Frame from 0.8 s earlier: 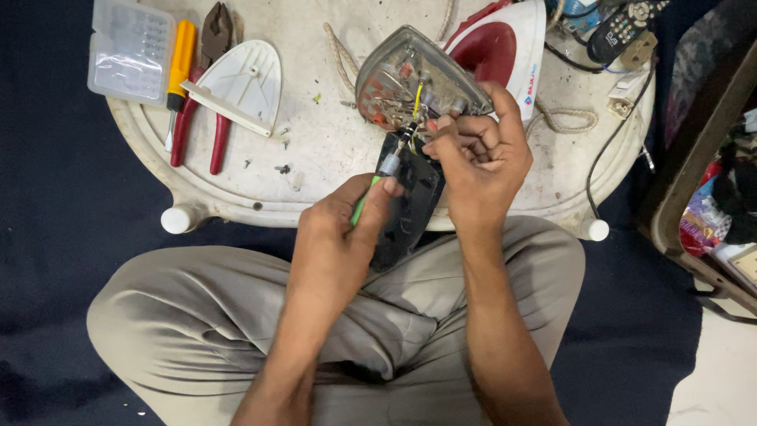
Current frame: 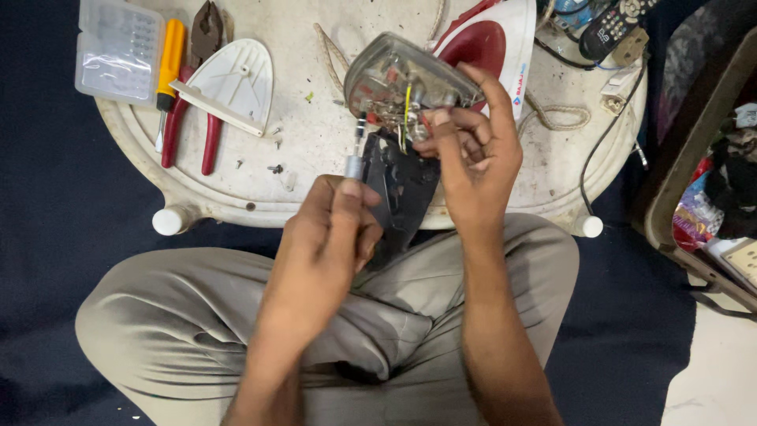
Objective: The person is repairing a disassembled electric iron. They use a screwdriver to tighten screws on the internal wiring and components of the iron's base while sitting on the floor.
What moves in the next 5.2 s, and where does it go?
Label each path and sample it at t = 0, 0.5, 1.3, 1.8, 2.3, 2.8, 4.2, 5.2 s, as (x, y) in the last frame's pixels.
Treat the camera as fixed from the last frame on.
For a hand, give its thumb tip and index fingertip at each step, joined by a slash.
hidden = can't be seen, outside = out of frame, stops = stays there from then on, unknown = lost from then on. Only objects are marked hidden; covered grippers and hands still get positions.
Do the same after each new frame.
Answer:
green-handled precision screwdriver: (354, 166) (380, 148) (380, 149) (361, 134) (367, 156) (345, 139) (348, 136) (354, 137)
metal iron soleplate with wiring: (405, 80) (399, 90) (390, 102) (399, 91) (371, 92) (349, 87) (365, 73) (372, 74)
red and white iron housing: (488, 53) (488, 53) (488, 53) (488, 53) (487, 68) (480, 63) (466, 75) (470, 72)
red wire with ring terminal: (426, 118) (433, 128) (431, 132) (417, 139) (400, 143) (413, 139) (402, 131) (407, 127)
left hand: (355, 185)/(367, 203) (413, 157)/(392, 137) (403, 150)/(383, 131) (378, 130)/(363, 118) (390, 154)/(377, 143) (372, 134)/(361, 126) (380, 137)/(372, 122) (386, 141)/(380, 124)
right hand: (439, 118)/(469, 73) (449, 125)/(468, 61) (453, 142)/(450, 88) (443, 163)/(439, 128) (440, 155)/(431, 116) (445, 136)/(446, 121) (411, 137)/(420, 127) (414, 136)/(426, 122)

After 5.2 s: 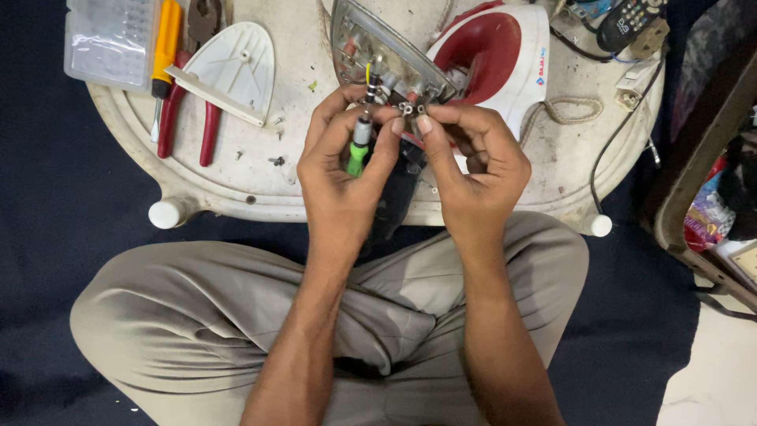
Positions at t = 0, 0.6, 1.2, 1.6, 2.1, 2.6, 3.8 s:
green-handled precision screwdriver: (363, 125) (359, 122) (368, 124) (366, 125) (345, 115) (346, 116) (232, 137)
metal iron soleplate with wiring: (384, 57) (385, 57) (387, 60) (388, 61) (394, 59) (395, 61) (402, 61)
black iron inner cover: (399, 187) (399, 185) (395, 192) (394, 192) (387, 182) (387, 185) (368, 189)
left hand: (397, 130)/(391, 112) (393, 129)/(386, 116) (399, 133)/(387, 113) (399, 132)/(384, 113) (356, 120)/(379, 113) (348, 120)/(375, 112) (270, 153)/(261, 151)
right hand: (426, 125)/(439, 111) (419, 120)/(429, 106) (417, 126)/(423, 114) (414, 130)/(423, 119) (418, 126)/(426, 118) (422, 127)/(428, 116) (433, 119)/(439, 116)

